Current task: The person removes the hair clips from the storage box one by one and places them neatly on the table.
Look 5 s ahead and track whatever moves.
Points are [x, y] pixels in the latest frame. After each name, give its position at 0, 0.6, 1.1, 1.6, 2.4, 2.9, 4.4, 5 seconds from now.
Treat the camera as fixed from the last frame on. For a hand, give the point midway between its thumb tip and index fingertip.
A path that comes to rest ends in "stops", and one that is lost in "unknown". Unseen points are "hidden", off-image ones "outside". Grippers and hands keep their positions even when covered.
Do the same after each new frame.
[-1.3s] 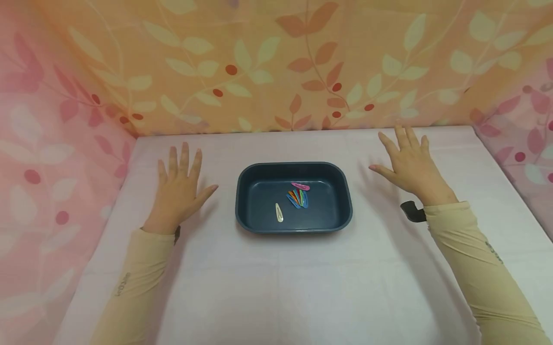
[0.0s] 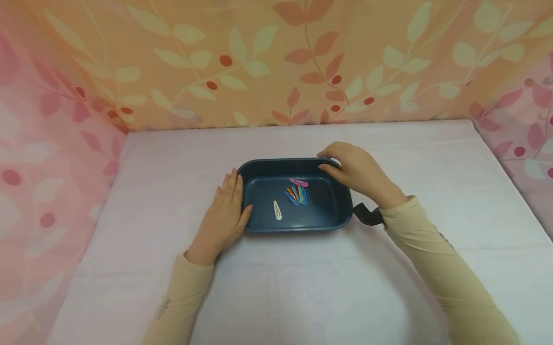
pink hair clip: [299, 182] [299, 182] [294, 180] [295, 181] [295, 181] [295, 182] [302, 174] [320, 168]
right hand: [319, 163] [299, 179] [296, 184] [297, 184] [298, 183] [298, 183] [302, 175] [321, 168]

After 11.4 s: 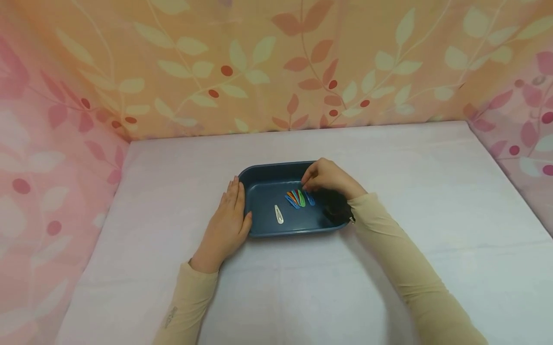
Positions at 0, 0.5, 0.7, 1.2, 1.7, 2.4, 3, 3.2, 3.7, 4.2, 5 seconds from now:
blue hair clip: [309, 198] [309, 198] [309, 199] [310, 200] [308, 197] [320, 186] [327, 182] [330, 180] [339, 177] [345, 176] [356, 175]
right hand: [303, 187] [306, 193] [307, 195] [308, 197] [305, 193] [320, 184] [327, 181] [331, 179] [340, 175] [347, 173] [356, 173]

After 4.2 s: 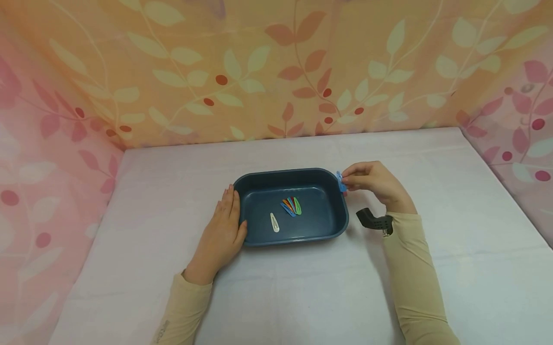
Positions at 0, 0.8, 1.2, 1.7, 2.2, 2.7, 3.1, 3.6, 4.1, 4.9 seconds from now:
blue hair clip: [340, 182] [351, 181] [353, 184] [354, 187] stops
right hand: [343, 179] [351, 180] [353, 182] [356, 184] [354, 186] [354, 186] [355, 186] [358, 184] [357, 179] [345, 174]

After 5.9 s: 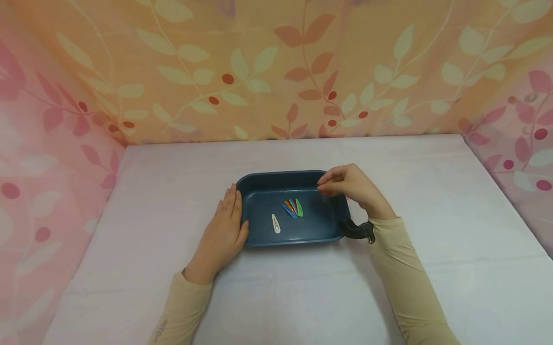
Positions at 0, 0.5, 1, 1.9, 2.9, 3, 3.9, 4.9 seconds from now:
right hand: [318, 187] [302, 191] [298, 196] [299, 206] [300, 205] [301, 204] [300, 203] [302, 197]

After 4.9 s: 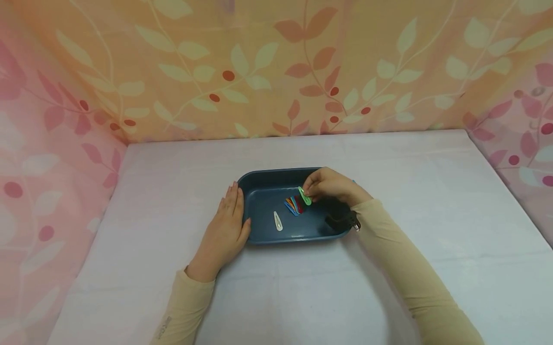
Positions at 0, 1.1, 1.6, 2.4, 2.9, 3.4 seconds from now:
green hair clip: [305, 196] [325, 189] [334, 188] [349, 184] [362, 182] [364, 184]
right hand: [304, 194] [325, 186] [335, 186] [349, 180] [362, 178] [364, 181]

